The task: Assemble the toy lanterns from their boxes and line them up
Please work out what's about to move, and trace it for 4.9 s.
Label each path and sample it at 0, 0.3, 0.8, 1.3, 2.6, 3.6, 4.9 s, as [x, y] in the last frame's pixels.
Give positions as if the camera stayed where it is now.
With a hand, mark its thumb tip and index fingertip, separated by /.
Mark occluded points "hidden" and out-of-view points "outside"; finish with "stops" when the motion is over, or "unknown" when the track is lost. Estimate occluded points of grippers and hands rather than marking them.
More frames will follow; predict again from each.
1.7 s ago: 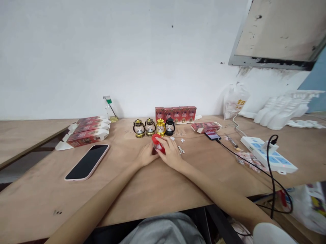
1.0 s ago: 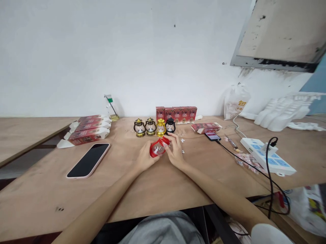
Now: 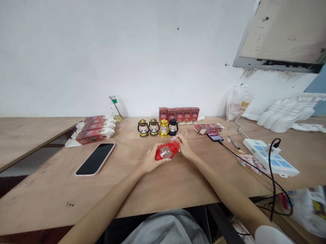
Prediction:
red toy lantern: [167, 150] [162, 146] [151, 140] [152, 140] [158, 147] [150, 141] [153, 142]
left hand: [169, 160]/[164, 145] [164, 151]/[160, 143] [152, 140]/[150, 136] [153, 140]/[153, 136] [161, 145]/[162, 144] [153, 140]/[154, 141] [161, 148]/[159, 143]
right hand: [174, 137]/[176, 142] [176, 137]/[177, 142] [191, 134]/[191, 136] [190, 136]/[190, 134] [159, 152]/[159, 152] [159, 150]/[161, 150] [163, 151]/[161, 157]

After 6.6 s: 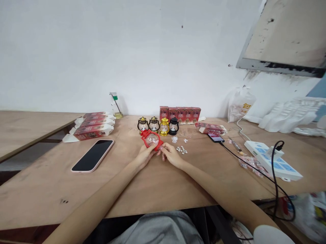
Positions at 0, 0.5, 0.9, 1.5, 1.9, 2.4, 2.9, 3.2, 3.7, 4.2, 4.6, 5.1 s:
left hand: [159, 143]/[159, 143] [160, 144]/[159, 143] [160, 145]/[159, 142] [156, 141]/[155, 139] [158, 142]/[157, 139] [155, 139]/[157, 139] [155, 139]/[156, 139] [153, 138]/[155, 139] [156, 143]/[155, 139] [157, 143]/[158, 140] [156, 145]/[157, 140] [152, 139]/[152, 139]
right hand: [160, 146]/[160, 150] [161, 147]/[160, 152] [162, 149]/[160, 152] [166, 142]/[165, 146] [181, 132]/[177, 133] [161, 150]/[161, 141] [162, 148]/[160, 146] [160, 145]/[158, 147] [161, 145]/[160, 144] [162, 145]/[163, 144] [162, 144]/[164, 143] [160, 148]/[161, 142]

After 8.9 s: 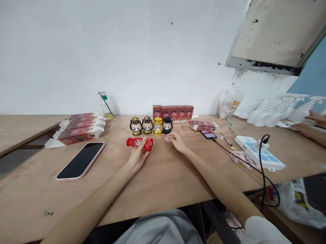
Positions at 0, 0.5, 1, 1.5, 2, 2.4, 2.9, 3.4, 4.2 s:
red toy lantern: [140, 144] [140, 144] [141, 144] [143, 143] [144, 143] [144, 144] [145, 145] [152, 141] [152, 140]
left hand: [146, 139]/[145, 140] [146, 139]/[145, 140] [146, 138]/[146, 140] [143, 138]/[146, 140] [145, 139]/[153, 141] [148, 143]/[154, 142] [149, 144]/[150, 146] [154, 137]/[158, 142] [157, 136]/[160, 141]
right hand: [170, 139]/[167, 137] [177, 139]/[175, 130] [181, 138]/[178, 130] [154, 148]/[154, 146] [149, 154]/[149, 149] [149, 152]/[149, 152] [149, 152]/[151, 152] [157, 146]/[158, 147] [158, 146]/[160, 146]

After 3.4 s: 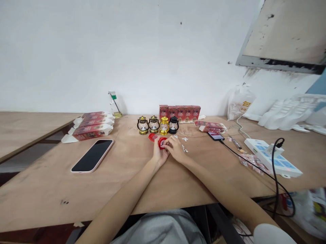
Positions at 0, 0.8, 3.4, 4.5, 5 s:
red toy lantern: [158, 140] [159, 139] [133, 127] stops
left hand: [161, 136]/[164, 141] [164, 135]/[166, 140] [141, 133]/[130, 128] [155, 154]/[150, 144] [155, 154]/[150, 144]
right hand: [163, 145]/[164, 146] [164, 145]/[166, 145] [175, 148]/[172, 148] [166, 112]/[164, 105] [166, 114]/[163, 104]

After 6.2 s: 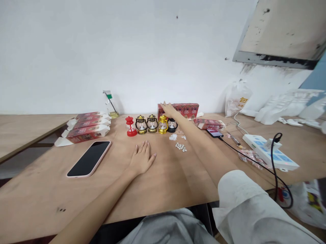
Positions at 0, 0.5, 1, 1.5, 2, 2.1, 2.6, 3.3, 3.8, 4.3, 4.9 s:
red printed lantern box: [161, 110] [161, 110] [163, 110] [165, 89] [159, 140] [155, 140] [149, 140] [143, 140] [146, 139] stops
right hand: [164, 114]/[161, 104] [162, 114]/[162, 106] [162, 114]/[161, 107] [167, 91]/[169, 79] [171, 140]/[169, 135] [168, 140]/[166, 134] [172, 138]/[165, 131] [162, 146]/[158, 149] [159, 149]/[159, 137] stops

